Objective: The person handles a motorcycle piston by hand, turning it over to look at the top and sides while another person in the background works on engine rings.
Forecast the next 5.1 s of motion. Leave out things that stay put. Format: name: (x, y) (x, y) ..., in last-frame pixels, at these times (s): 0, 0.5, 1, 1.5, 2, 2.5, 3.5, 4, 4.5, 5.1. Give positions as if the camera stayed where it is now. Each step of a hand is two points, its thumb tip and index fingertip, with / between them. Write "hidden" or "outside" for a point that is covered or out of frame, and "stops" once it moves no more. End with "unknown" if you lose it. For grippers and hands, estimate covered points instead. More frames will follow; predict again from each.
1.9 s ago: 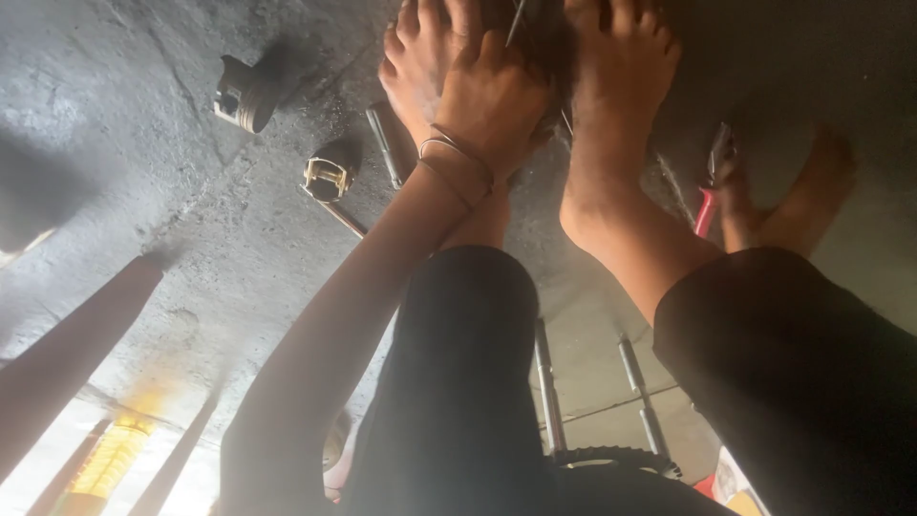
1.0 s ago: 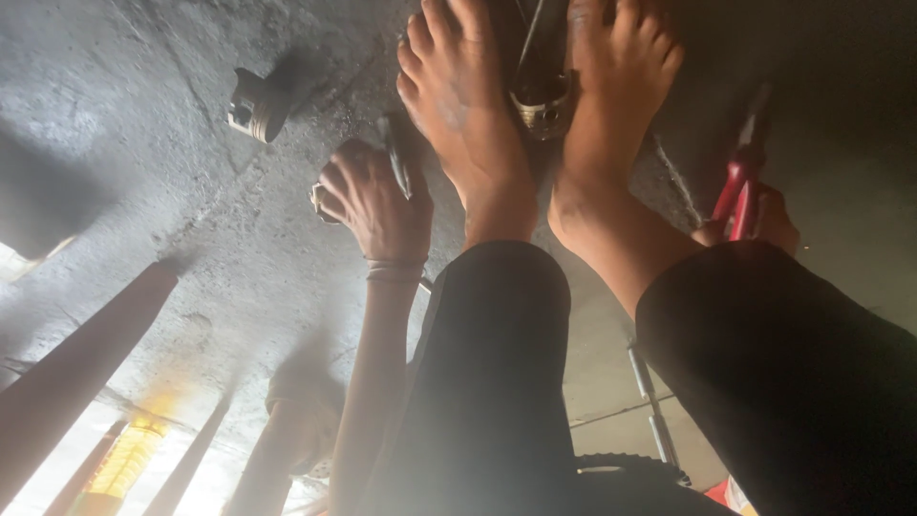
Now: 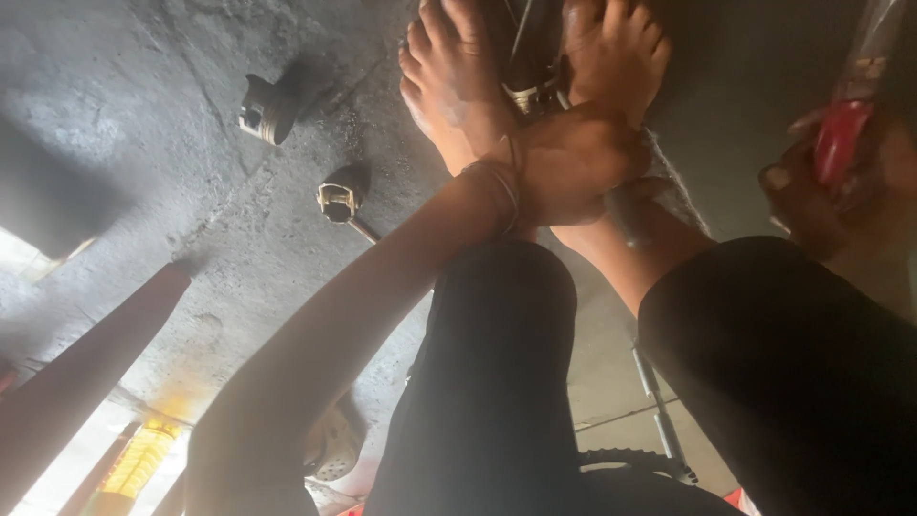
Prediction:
red-handled pliers: (851, 107) (836, 109) (810, 94) (740, 102) (851, 100) (790, 54) (785, 99) (809, 47) (860, 57) (627, 95)
steel socket rod: (616, 204) (562, 56) (589, 82) (600, 74) (610, 66) (599, 52) (616, 75) (572, 70) (596, 70) (544, 109)
left hand: (600, 181)/(635, 167) (568, 89)/(576, 43) (584, 99)/(587, 74) (595, 86)/(584, 60) (594, 90)/(587, 61) (592, 90)/(589, 49) (600, 100)/(601, 61) (557, 98)/(572, 73) (584, 88)/(587, 63) (515, 112)/(525, 99)
right hand: (453, 21)/(413, 6) (601, 7)/outside (552, 46)/(556, 12) (545, 51)/(547, 13) (663, 39)/outside (802, 44)/outside (667, 26)/outside (635, 25)/outside (601, 10)/outside (572, 40)/outside

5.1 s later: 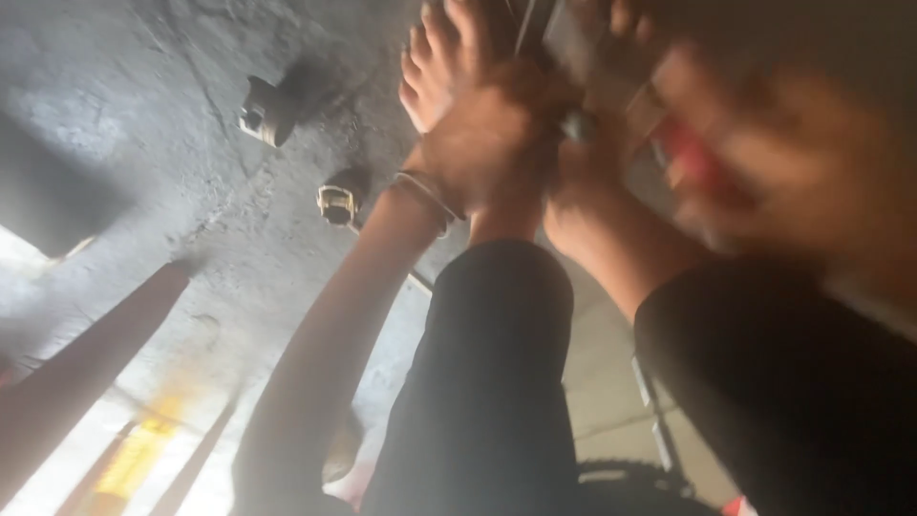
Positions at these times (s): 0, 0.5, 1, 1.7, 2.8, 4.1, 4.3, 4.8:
grimy metal piston: hidden hidden (574, 102) (574, 102) (574, 102) (574, 102) (574, 102) (552, 123)
red-handled pliers: (662, 122) (816, 63) (782, 92) (855, 118) (796, 180) (762, 122) (874, 87) (693, 257)
steel socket rod: (576, 129) (583, 101) (373, 36) (626, 127) (615, 133) (599, 96) (422, 98) (362, 188)
left hand: (547, 130)/(558, 118) (577, 117)/(592, 84) (402, 68)/(393, 65) (611, 136)/(630, 101) (604, 145)/(620, 116) (588, 113)/(605, 82) (460, 80)/(455, 69) (524, 136)/(529, 115)
right hand: (611, 64)/(635, 6) (710, 83)/outside (738, 120)/(774, 33) (586, 97)/(611, 38) (584, 82)/(592, 57) (607, 43)/(606, 29) (619, 39)/(625, 18) (567, 77)/(566, 54)

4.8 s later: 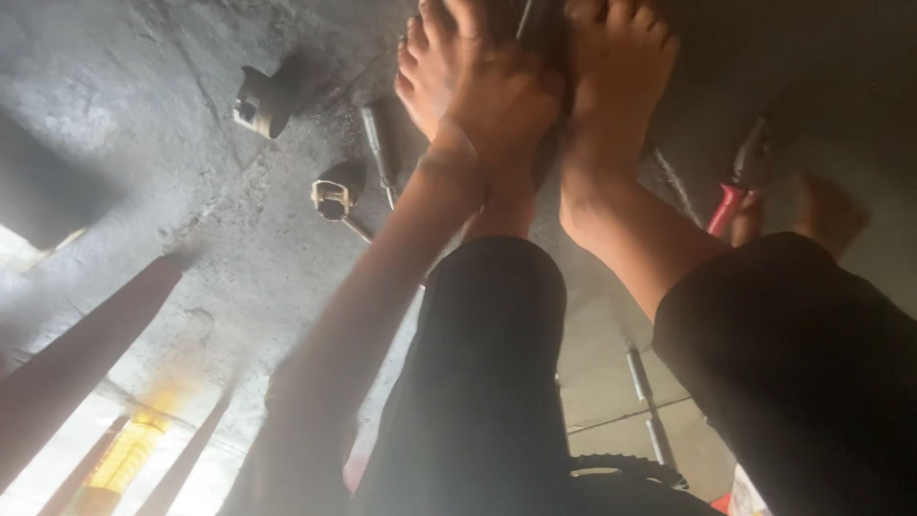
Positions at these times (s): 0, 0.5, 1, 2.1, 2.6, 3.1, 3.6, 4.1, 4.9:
grimy metal piston: (583, 81) (560, 101) (600, 60) (504, 65) (364, 90) (355, 123) (344, 156) (420, 122) (464, 91)
thin piston ring: hidden hidden hidden hidden hidden hidden outside outside (580, 58)
left hand: (538, 105)/(544, 84) (525, 148)/(556, 83) (578, 79)/outside (433, 71)/(469, 6) (395, 103)/(359, 82) (411, 138)/(348, 123) (410, 159)/(347, 149) (475, 129)/(431, 96) (511, 111)/(459, 72)
right hand: (584, 44)/(584, 19) (575, 30)/(587, 20) (625, 57)/(635, 16) (571, 67)/outside (589, 56)/(582, 10) outside outside (640, 47)/(633, 35) (610, 46)/(603, 34)

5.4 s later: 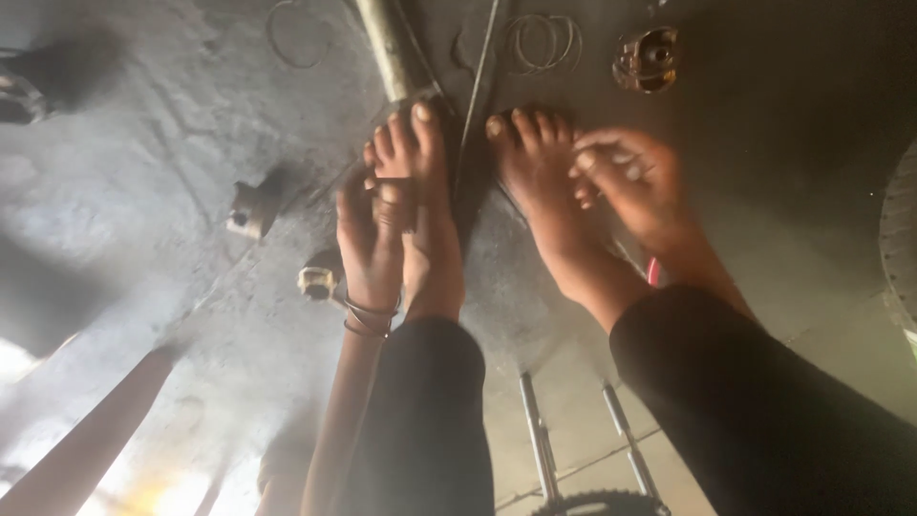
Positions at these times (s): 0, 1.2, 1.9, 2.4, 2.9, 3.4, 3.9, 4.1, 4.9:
grimy metal piston: (396, 204) (491, 337) hidden hidden hidden hidden outside hidden hidden
thin piston ring: hidden hidden hidden (495, 122) (504, 187) (489, 203) (512, 210) (522, 213) (518, 191)
left hand: (391, 197)/(376, 171) (521, 342)/(501, 260) (408, 266)/(408, 226) (403, 275)/(399, 232) (392, 271)/(373, 238) (349, 300)/(323, 273) outside unknown
right hand: (587, 167)/(579, 154) (588, 233)/(580, 230) (519, 123)/(524, 107) (503, 114)/(513, 88) (516, 185)/(511, 175) (503, 199)/(502, 191) (528, 210)/(525, 202) (536, 202)/(533, 198) (521, 188)/(513, 184)

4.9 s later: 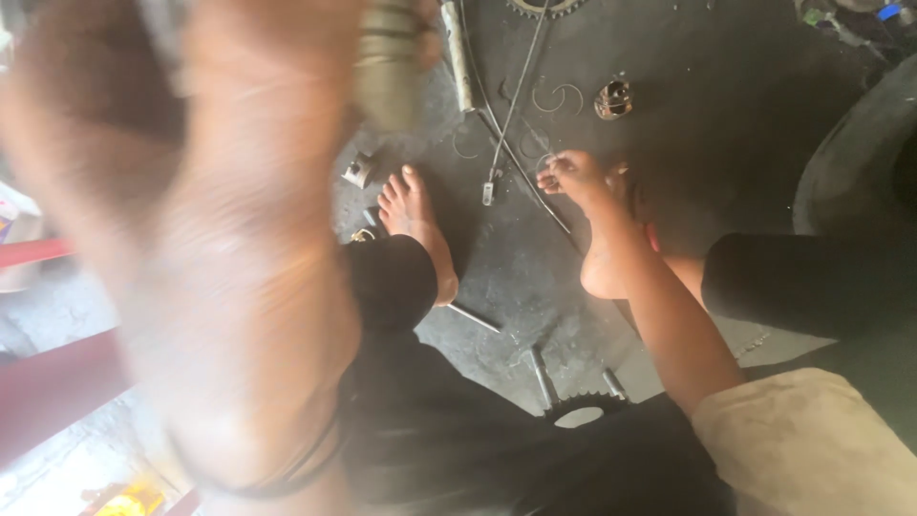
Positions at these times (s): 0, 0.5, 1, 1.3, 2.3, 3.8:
grimy metal piston: (384, 69) (467, 177) (570, 232) (554, 229) (455, 171) (514, 104)
thin piston ring: (547, 166) (580, 118) (680, 139) (685, 58) (641, 69) hidden
left hand: (415, 156)/(428, 141) (523, 185)/(505, 163) (621, 229)/(626, 197) (613, 200)/(618, 175) (506, 140)/(504, 126) (621, 75)/(617, 46)
right hand: (550, 161)/(544, 162) (599, 107)/(572, 102) (727, 125)/(670, 102) (718, 63)/(678, 50) (658, 95)/(619, 73) (644, 64)/(598, 20)

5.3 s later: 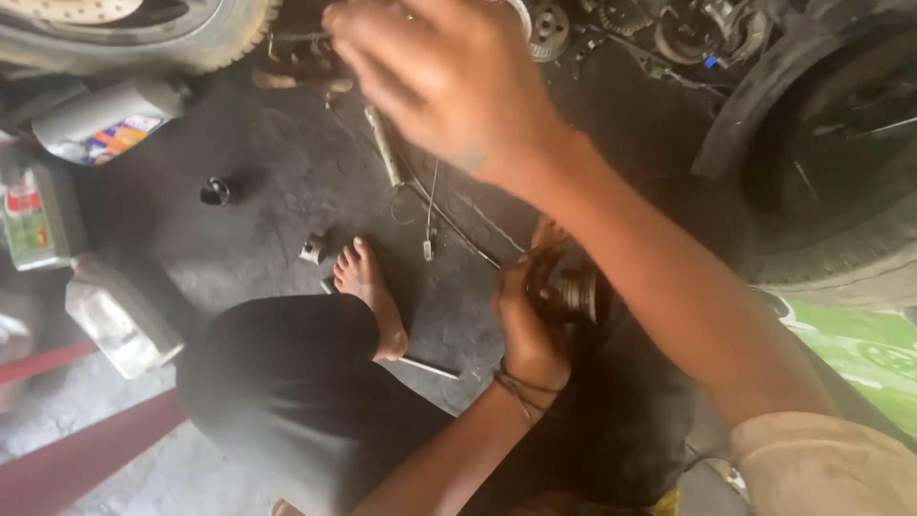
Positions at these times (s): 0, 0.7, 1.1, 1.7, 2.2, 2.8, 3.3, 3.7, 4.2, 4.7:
grimy metal piston: (576, 295) (546, 261) (426, 208) (437, 262) (429, 248) (429, 226) (422, 230) (437, 240) (462, 259) (473, 265)
thin piston ring: (304, 36) hidden hidden hidden hidden (449, 197) (448, 207) (454, 203) (490, 236) (499, 242)
left hand: (524, 254)/(552, 225) (506, 223)/(558, 237) (356, 178)/(425, 171) (398, 217)/(440, 195) (393, 222)/(417, 191) (406, 223)/(402, 182) (452, 251)/(422, 193) (453, 257)/(428, 201) (460, 256)/(452, 215) (450, 264)/(451, 223)
right hand: (359, 52)/(348, 27) (501, 111)/(486, 94) (491, 198)/(475, 174) (508, 235)/(483, 212) (484, 280)/(452, 208) (490, 261)/(456, 185) (489, 277)/(455, 204) (505, 251)/(466, 197) (510, 225)/(488, 200) (516, 224)/(491, 194)

